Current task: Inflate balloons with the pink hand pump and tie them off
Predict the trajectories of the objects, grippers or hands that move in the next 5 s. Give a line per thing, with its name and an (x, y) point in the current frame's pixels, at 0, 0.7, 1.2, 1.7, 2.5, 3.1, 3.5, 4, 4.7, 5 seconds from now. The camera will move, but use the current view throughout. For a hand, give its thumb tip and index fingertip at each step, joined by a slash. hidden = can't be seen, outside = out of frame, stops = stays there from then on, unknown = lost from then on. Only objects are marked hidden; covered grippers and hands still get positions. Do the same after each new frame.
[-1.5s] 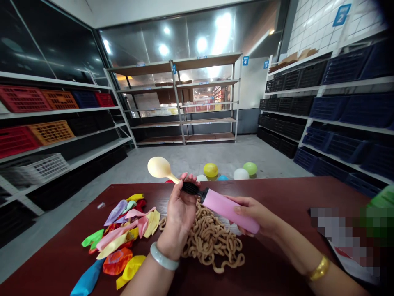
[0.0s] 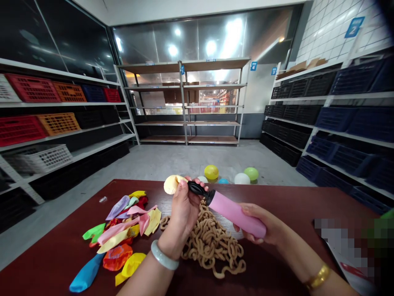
pale yellow balloon: (172, 184) (136, 177) (165, 175) (139, 172) (143, 183) (148, 173) (157, 160) (140, 163) (135, 156) (147, 171)
pink hand pump: (229, 210) (233, 211) (224, 211) (234, 207) (235, 199) (234, 198) (225, 175) (240, 175) (244, 177) (231, 183)
left hand: (186, 178)/(191, 179) (163, 173)/(164, 177) (191, 182)/(191, 185) (169, 175)/(168, 179) (174, 176)/(172, 178) (179, 173)/(178, 175) (191, 158)/(190, 160) (171, 156)/(169, 156) (171, 157)/(169, 157) (183, 168)/(183, 169)
right hand: (240, 207)/(228, 210) (247, 212)/(232, 205) (233, 214)/(222, 201) (244, 214)/(233, 198) (247, 211)/(239, 194) (247, 210)/(239, 191) (236, 187)/(230, 167) (254, 184)/(245, 170) (262, 185)/(250, 171) (244, 189)/(235, 176)

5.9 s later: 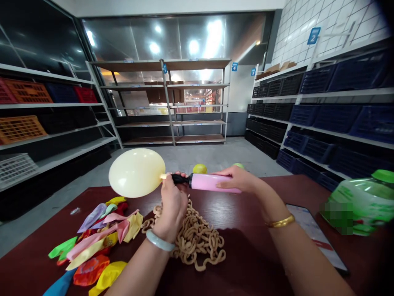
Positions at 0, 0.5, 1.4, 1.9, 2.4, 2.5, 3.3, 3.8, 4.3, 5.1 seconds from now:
pale yellow balloon: (137, 173) (103, 179) (114, 184) (105, 178) (129, 173) (129, 173) (138, 170) (87, 192) (135, 180) (111, 174)
pink hand pump: (208, 183) (217, 181) (218, 181) (203, 184) (202, 185) (201, 186) (203, 186) (212, 187) (210, 189) (221, 181)
left hand: (170, 171)/(170, 174) (147, 168)/(145, 171) (158, 172)/(157, 174) (151, 170)/(148, 170) (167, 171)/(167, 173) (166, 171)/(165, 173) (167, 172)/(168, 175) (140, 170)/(140, 173) (171, 174)/(172, 177) (154, 166)/(159, 172)
right hand: (217, 186)/(211, 176) (232, 185)/(223, 175) (231, 183)/(223, 176) (214, 187)/(216, 191) (209, 187)/(212, 191) (209, 188)/(213, 192) (210, 189)/(213, 193) (226, 187)/(229, 193) (219, 188)/(222, 193) (231, 184)/(228, 188)

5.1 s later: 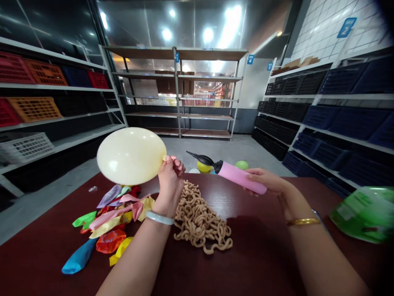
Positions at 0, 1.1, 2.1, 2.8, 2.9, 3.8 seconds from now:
pale yellow balloon: (132, 156) (181, 146) (187, 159) (214, 157) (215, 155) (216, 158)
pink hand pump: (235, 174) (243, 218) (236, 223) stops
tan cord piece: hidden hidden (199, 187) (211, 184) (211, 184) (213, 190)
left hand: (170, 153)/(174, 159) (188, 161)/(185, 169) (194, 167)/(192, 172) (208, 175)/(205, 183) (210, 175)/(209, 181) (212, 177)/(204, 186)
right hand: (244, 178)/(239, 182) (242, 206)/(256, 215) (200, 180)/(200, 181) (208, 174)/(207, 175) (208, 173)/(207, 173) (211, 174)/(206, 178)

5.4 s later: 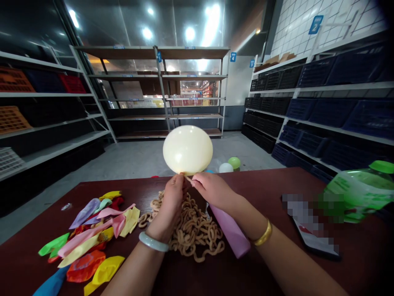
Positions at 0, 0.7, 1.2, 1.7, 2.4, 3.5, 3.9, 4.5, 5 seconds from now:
pale yellow balloon: (188, 150) (208, 158) (174, 153) (188, 141) (189, 147) (184, 150) (184, 158) (187, 152) (183, 152)
tan cord piece: (190, 180) (182, 178) (180, 182) (181, 170) (186, 173) (193, 182) (198, 181) stops
left hand: (185, 173)/(182, 184) (198, 183)/(196, 184) (181, 171)/(177, 180) (183, 168)/(177, 181) (188, 173)/(187, 182) (193, 176)/(197, 182) (194, 175)/(197, 182) (195, 175)/(194, 186) (202, 181)/(207, 181)
right hand: (194, 181)/(194, 187) (168, 169)/(177, 177) (179, 183)/(187, 198) (179, 172)/(178, 182) (192, 173)/(191, 177) (195, 173)/(190, 175) (199, 171)/(196, 176) (197, 173)/(194, 179) (200, 177)/(199, 179)

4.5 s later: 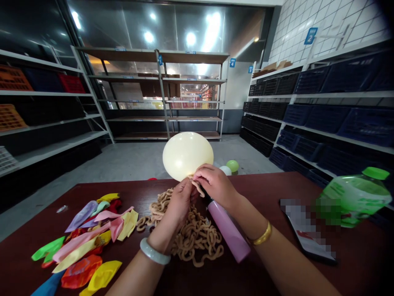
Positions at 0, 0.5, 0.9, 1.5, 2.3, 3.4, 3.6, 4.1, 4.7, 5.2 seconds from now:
pale yellow balloon: (188, 155) (184, 155) (185, 152) (186, 151) (190, 154) (155, 161) (168, 159) (169, 161) (171, 157) (165, 151)
tan cord piece: (197, 186) (199, 187) (191, 184) (193, 183) (193, 182) (186, 177) (187, 179) (186, 176) (183, 176) (179, 178)
left hand: (195, 178)/(194, 189) (203, 185)/(207, 185) (194, 179)/(199, 184) (196, 181)/(201, 186) (193, 177)/(197, 187) (185, 174)/(185, 173) (188, 175)/(187, 172) (189, 176)/(190, 173) (186, 177)/(185, 176) (177, 179)/(178, 181)
right hand: (198, 177)/(194, 182) (200, 181)/(199, 182) (198, 176)/(195, 182) (199, 176)/(195, 180) (200, 173)/(200, 175) (189, 181)/(187, 182) (191, 179)/(189, 179) (186, 186)/(187, 185) (189, 185)/(186, 185) (190, 193)/(184, 192)

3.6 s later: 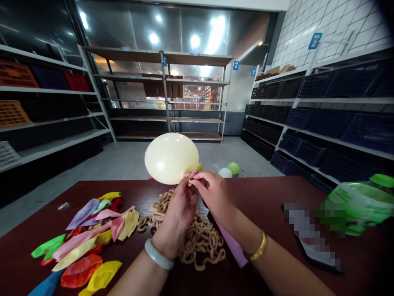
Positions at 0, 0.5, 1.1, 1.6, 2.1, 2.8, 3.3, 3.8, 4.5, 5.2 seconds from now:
pale yellow balloon: (172, 159) (173, 161) (175, 157) (169, 151) (167, 152) (165, 152) (186, 150) (179, 153) (149, 169) (154, 156)
tan cord piece: (191, 180) (190, 176) (187, 177) (182, 179) (183, 179) (183, 181) (200, 184) (203, 184) (188, 175) (185, 181)
left hand: (191, 176)/(191, 172) (193, 177)/(193, 174) (189, 177)/(189, 176) (181, 179)/(181, 181) (181, 173)/(181, 179) (179, 170)/(182, 179) (196, 179)/(201, 187) (201, 181)/(206, 187) (189, 175)/(187, 177) (185, 176)/(184, 178)
right hand: (195, 180)/(192, 180) (190, 186)/(190, 186) (192, 186)/(189, 186) (193, 194)/(187, 193) (189, 197)/(185, 198) (189, 198)/(189, 203) (201, 177)/(199, 182) (208, 173)/(204, 175) (190, 188)/(189, 192) (188, 195)/(189, 204)

